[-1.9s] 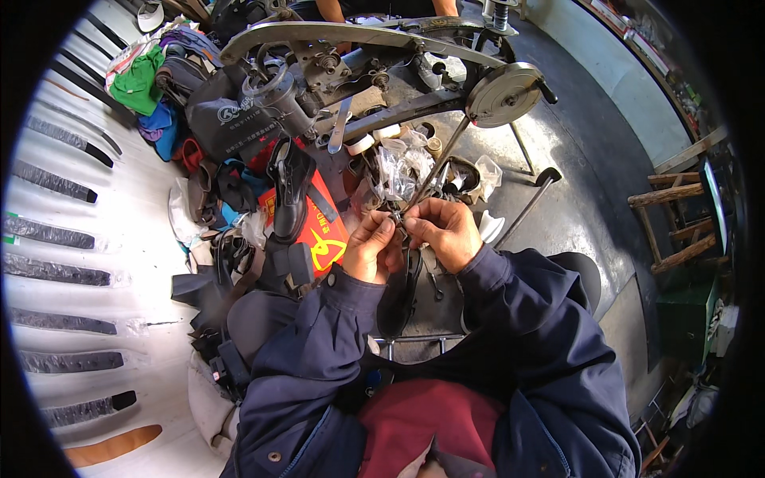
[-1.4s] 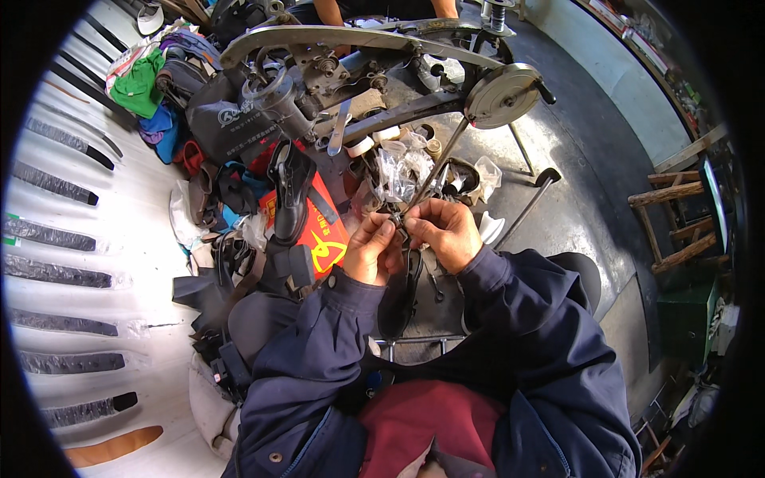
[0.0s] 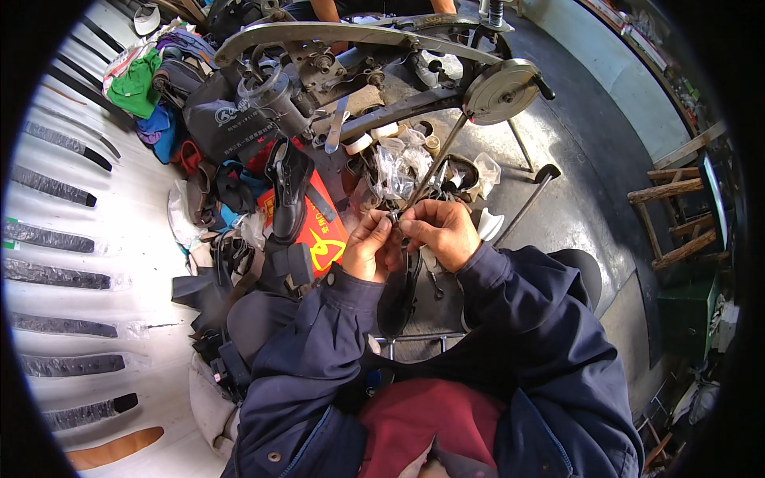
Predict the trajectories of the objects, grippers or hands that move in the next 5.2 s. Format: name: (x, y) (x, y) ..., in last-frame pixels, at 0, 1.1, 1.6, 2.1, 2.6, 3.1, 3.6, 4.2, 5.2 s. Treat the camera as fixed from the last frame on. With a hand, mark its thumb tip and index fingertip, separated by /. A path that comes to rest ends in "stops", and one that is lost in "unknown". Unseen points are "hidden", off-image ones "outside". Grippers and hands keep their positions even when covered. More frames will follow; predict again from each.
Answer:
small metal bobbin shuttle with thread: (394, 216) (393, 217) (394, 217) (394, 218) (397, 219) (397, 218) (395, 217) (290, 173) (342, 178)
left hand: (381, 218)/(387, 220) (380, 219)/(386, 218) (380, 219)/(386, 218) (384, 218)/(388, 219) (387, 221)/(392, 221) (389, 220)/(393, 224) (390, 224)/(397, 224) (288, 179)/(286, 164) (344, 188)/(349, 175)
right hand: (405, 224)/(402, 226) (403, 223)/(401, 226) (404, 224)/(402, 228) (403, 226)/(401, 230) (403, 228)/(404, 213) (420, 204)/(423, 200) (402, 217)/(391, 212) (535, 100)/(530, 106) (476, 104)/(477, 119)

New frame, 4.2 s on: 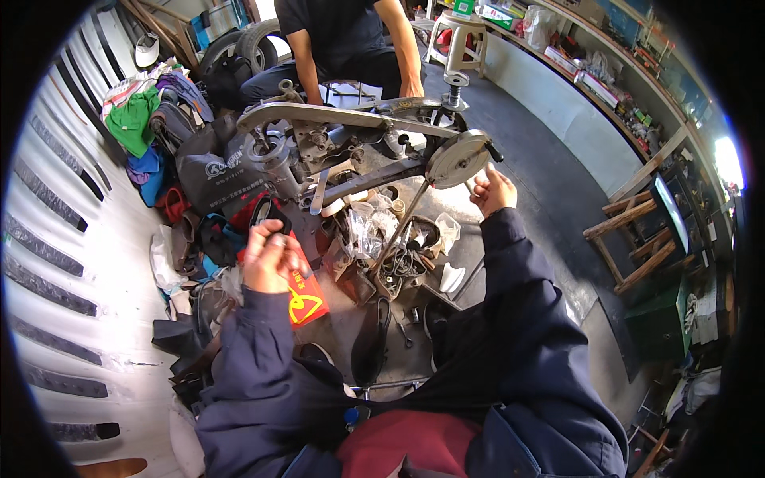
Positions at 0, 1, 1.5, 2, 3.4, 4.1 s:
small metal bobbin shuttle with thread: (280, 229) (324, 236) (316, 239) (332, 209) (324, 212) (317, 209)
left hand: (278, 235)/(277, 222) (325, 246)/(330, 234) (319, 247)/(315, 232) (321, 224)/(322, 226) (326, 226)/(325, 229) (319, 224)/(320, 228)
right hand: (488, 162)/(484, 167) (437, 171)/(438, 184) (319, 232)/(325, 236) (331, 199)/(338, 200) (331, 211)/(333, 203) (321, 209)/(329, 205)

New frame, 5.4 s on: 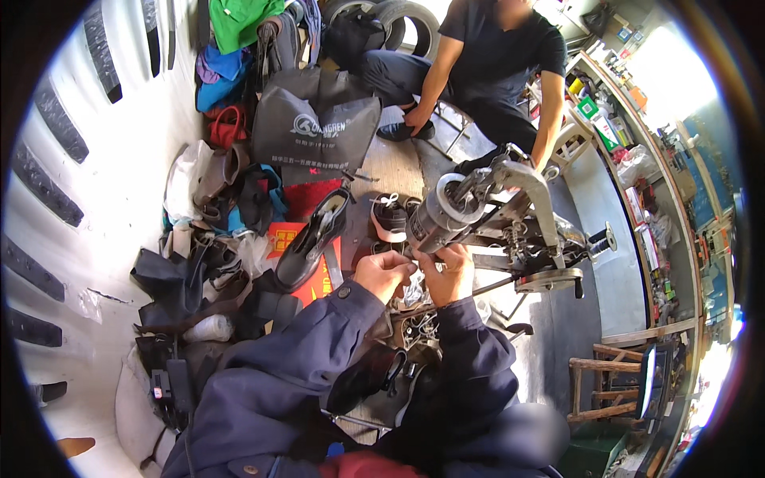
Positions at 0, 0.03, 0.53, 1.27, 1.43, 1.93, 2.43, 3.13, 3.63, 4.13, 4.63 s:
left hand: (414, 266)/(413, 270) (414, 266)/(413, 270) (414, 267)/(412, 271) (410, 272)/(409, 273) (412, 273)/(412, 274) (413, 272)/(415, 271) (414, 271)/(416, 271) (414, 296)/(413, 295) (325, 230)/(323, 228) (297, 230)/(294, 229) (352, 303)/(344, 299)
right hand: (419, 255)/(424, 246) (420, 255)/(425, 246) (423, 253)/(429, 253) (427, 251)/(434, 248) (434, 250)/(437, 249) (428, 245)/(431, 256) (450, 259)/(470, 258) (452, 288)/(461, 251) (457, 291)/(462, 254) (451, 291)/(458, 254) (449, 310)/(454, 279)

